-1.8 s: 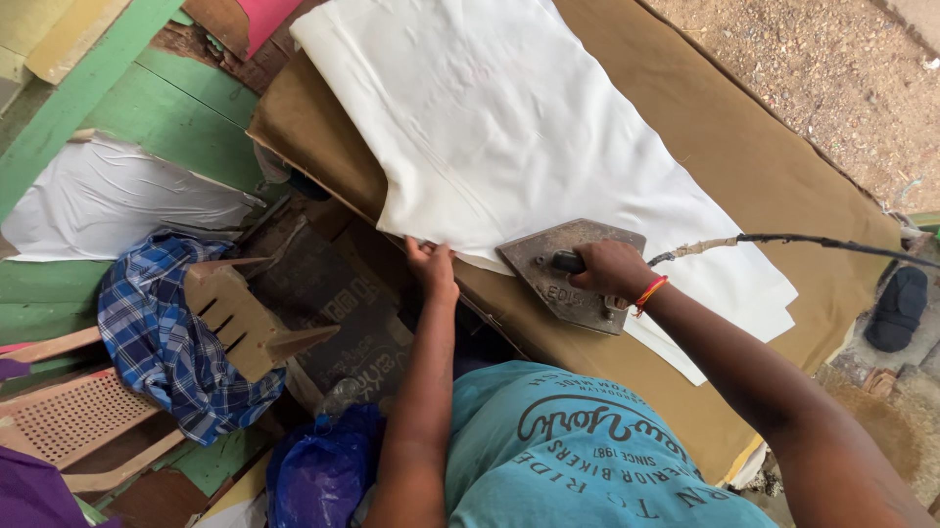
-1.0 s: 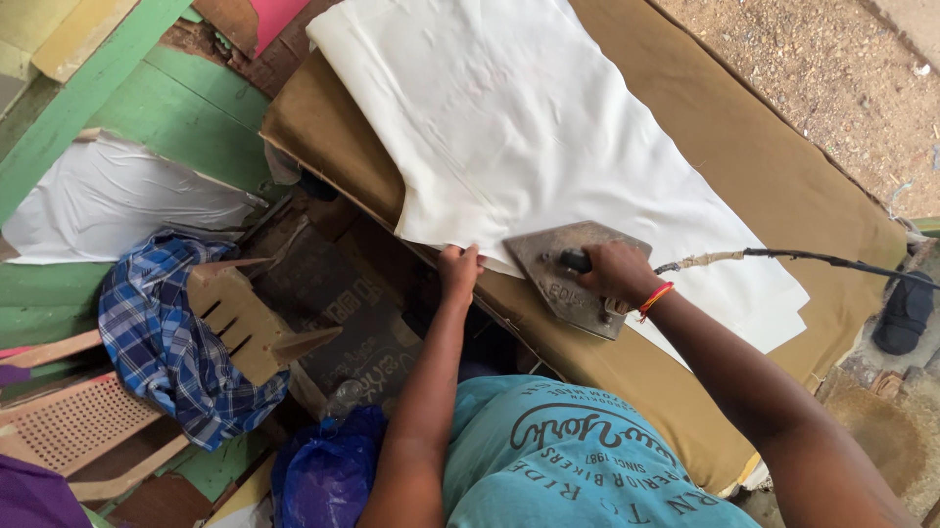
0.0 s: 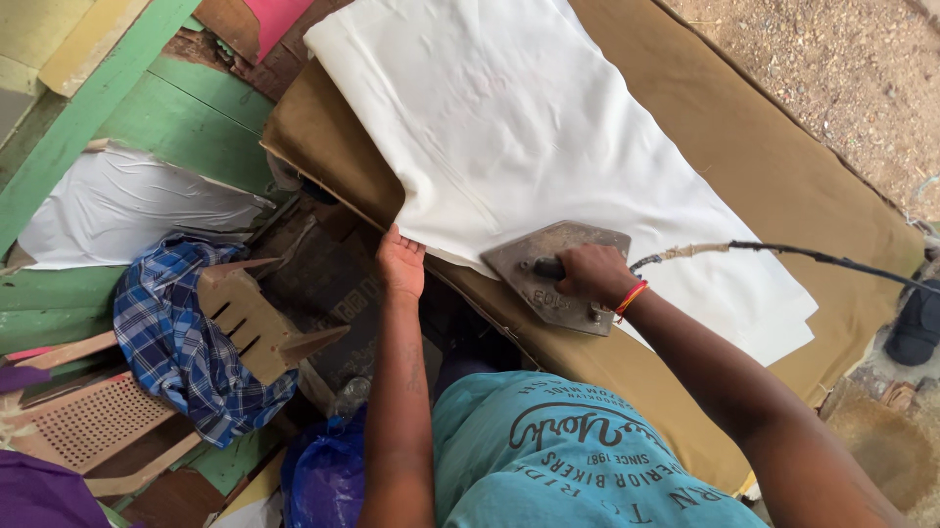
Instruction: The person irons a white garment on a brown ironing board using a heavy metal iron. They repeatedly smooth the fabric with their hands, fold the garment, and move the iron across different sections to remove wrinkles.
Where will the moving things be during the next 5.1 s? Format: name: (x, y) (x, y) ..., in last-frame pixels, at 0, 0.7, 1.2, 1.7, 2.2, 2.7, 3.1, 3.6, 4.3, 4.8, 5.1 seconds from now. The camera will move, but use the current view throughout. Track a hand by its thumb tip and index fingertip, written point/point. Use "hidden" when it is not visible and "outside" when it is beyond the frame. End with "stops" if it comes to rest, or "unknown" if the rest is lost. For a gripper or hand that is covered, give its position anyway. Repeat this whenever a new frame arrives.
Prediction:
heavy metal iron: (562, 274) (555, 285) (580, 297) (679, 328) (592, 274) (541, 166) (516, 153) (503, 103) (585, 279) (555, 215) (474, 124)
left hand: (394, 226)/(408, 215) (418, 381)/(413, 378) (413, 305)/(406, 297) (437, 338)/(433, 330) (459, 237)/(460, 230) (440, 57)/(443, 28) (439, 54)/(445, 27) (436, 165)/(445, 132) (523, 222)/(539, 193) (412, 55)/(414, 28) (395, 33)/(396, 7)
right hand: (564, 286)/(568, 277) (537, 292)/(552, 286) (566, 282)/(581, 289) (697, 304)/(698, 332) (573, 274)/(597, 278) (544, 139)/(558, 166) (497, 149)/(526, 157) (489, 79)/(509, 73) (590, 293)/(602, 285) (548, 209)/(573, 211) (460, 113)/(485, 112)

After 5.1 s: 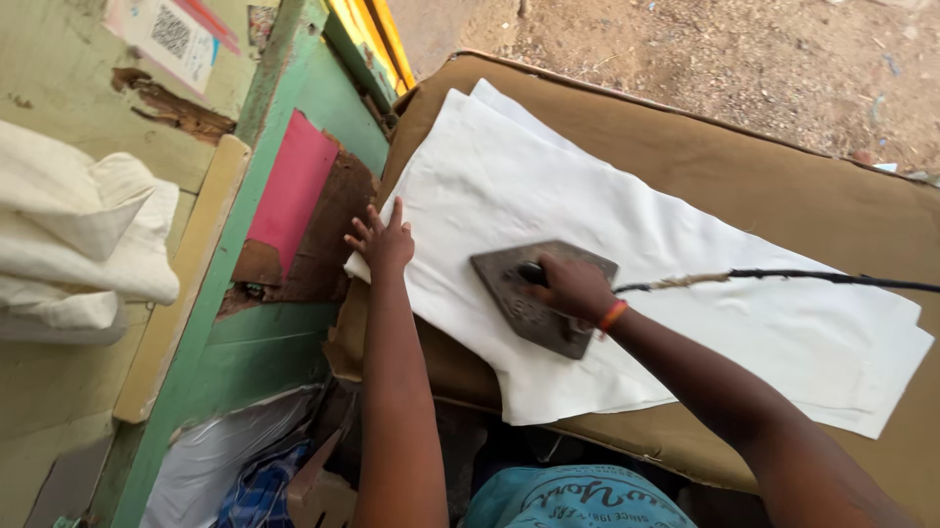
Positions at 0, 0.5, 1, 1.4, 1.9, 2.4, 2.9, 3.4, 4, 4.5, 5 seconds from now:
heavy metal iron: (540, 293) (487, 216) (533, 272) (571, 330) (520, 179) (553, 250) (625, 323) (602, 200) (658, 365) (668, 250) (664, 208)
left hand: (407, 223)/(395, 198) (386, 436)/(365, 433) (415, 380)/(397, 362) (403, 323)/(380, 309) (405, 324)/(383, 309) (399, 316)/(372, 301) (395, 324)/(370, 308) (394, 329)/(367, 310) (403, 341)/(376, 325) (404, 334)/(375, 316) (429, 345)/(396, 327)
right hand: (525, 291)/(543, 275) (469, 201)/(485, 177) (526, 246)/(524, 238) (585, 325)/(581, 319) (528, 152)/(534, 142) (554, 233)/(561, 217) (645, 328)/(641, 320) (621, 176)/(616, 165) (672, 364)/(714, 330) (697, 217)/(719, 196) (687, 165)/(702, 132)

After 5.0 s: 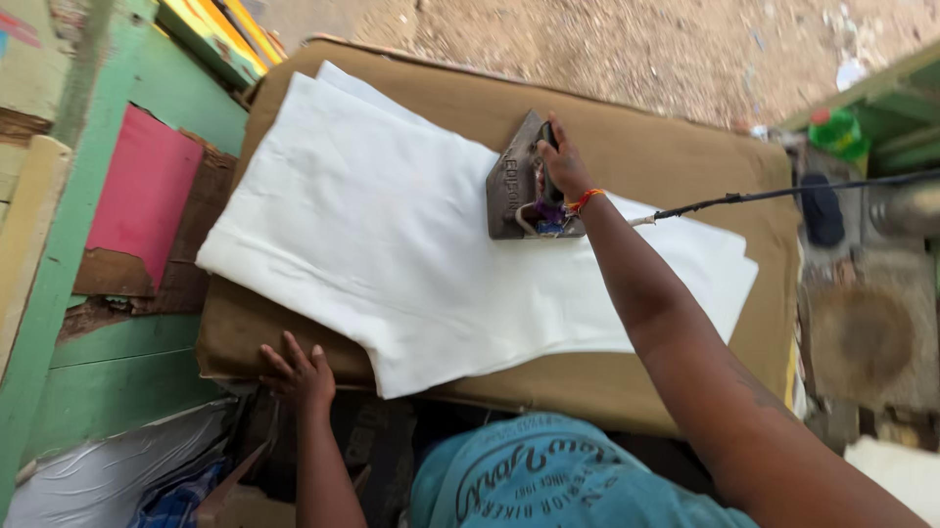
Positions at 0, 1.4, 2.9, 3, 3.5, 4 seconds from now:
heavy metal iron: (529, 185) (590, 206) (605, 169) (606, 181) (624, 351) (633, 284)
left hand: (318, 346)/(284, 334) (311, 362)/(268, 359) (345, 442)/(332, 428) (397, 432)/(385, 424) (447, 424)/(433, 425) (472, 441)/(458, 444)
right hand: (539, 141)/(549, 108) (602, 168)/(621, 134) (621, 137)/(641, 107) (621, 142)/(642, 110) (644, 342)/(667, 310) (653, 271)/(672, 241)

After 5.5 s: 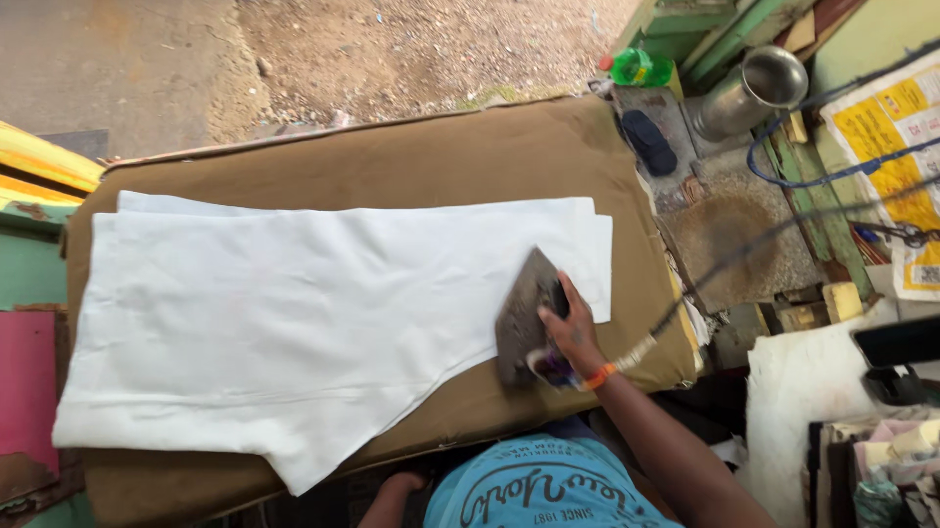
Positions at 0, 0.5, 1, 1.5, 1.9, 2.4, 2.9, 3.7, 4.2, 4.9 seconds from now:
heavy metal iron: (535, 324) (499, 199) (551, 236) (595, 264) (588, 255) (553, 228) (544, 198) (574, 339) (548, 215) (556, 289)
left hand: (444, 473)/(442, 459) (484, 457)/(477, 451) (469, 453)/(458, 445) (434, 460)/(427, 444) (422, 474)/(415, 469) (515, 430)/(505, 422) (476, 485)/(467, 493) (459, 469)/(455, 465) (472, 442)/(470, 440) (469, 445)/(465, 447)
right hand: (541, 306)/(557, 266) (494, 170)/(518, 131) (556, 218)/(560, 174) (607, 245)/(630, 211) (597, 237)/(615, 223) (566, 219)/(567, 205) (556, 179)/(552, 170) (591, 338)/(592, 334) (558, 199)/(558, 193) (569, 284)/(564, 274)

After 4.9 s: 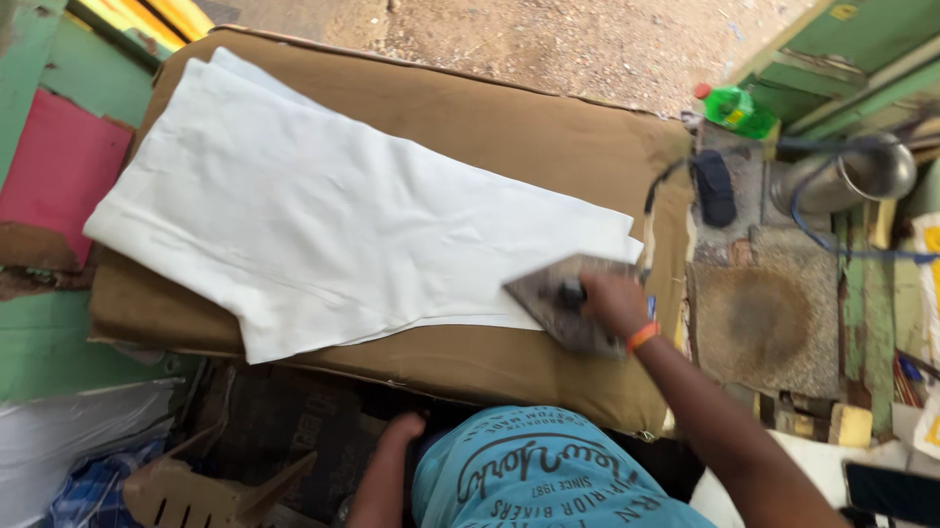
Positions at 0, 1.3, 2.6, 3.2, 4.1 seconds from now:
heavy metal iron: (573, 304) (307, 292) (440, 284) (408, 169) (524, 270)
left hand: (434, 415)/(431, 416) (415, 418)/(414, 422) (422, 409)/(420, 395) (388, 430)/(386, 429) (441, 413)/(441, 410)
right hand: (588, 304)/(587, 293) (312, 292)/(297, 266) (458, 268)/(454, 268) (426, 144)/(420, 139) (536, 258)/(536, 252)

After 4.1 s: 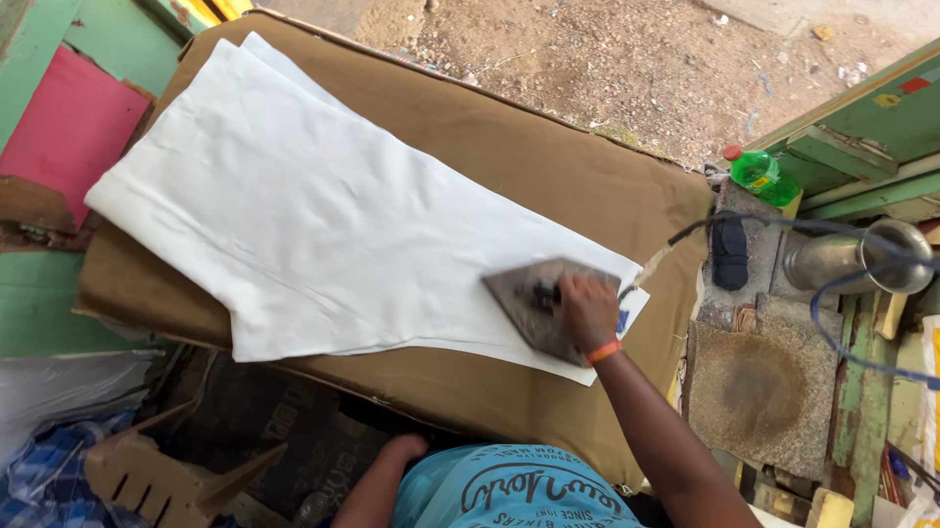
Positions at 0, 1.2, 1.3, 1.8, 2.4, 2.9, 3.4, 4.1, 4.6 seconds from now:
heavy metal iron: (551, 307) (641, 328) (663, 347) (714, 395) (755, 421) stops
white trousers: (338, 227) (338, 227) (338, 227) (338, 227) (370, 244) (368, 249) (369, 242) (192, 230) (381, 232)
left hand: (440, 432)/(439, 428) (434, 430)/(430, 426) (430, 427)/(421, 429) (301, 377)/(280, 375) (276, 352)/(267, 345) (259, 339)/(255, 345) (224, 326)/(224, 313) outside (387, 49)/(397, 42)
right hand: (563, 296)/(565, 291) (666, 308)/(678, 284) (693, 326)/(704, 303) (731, 377)/(741, 370) (597, 344)/(612, 354) (596, 376)/(622, 384) (571, 389)/(587, 364) (575, 298)/(581, 292) (623, 347)/(629, 354)

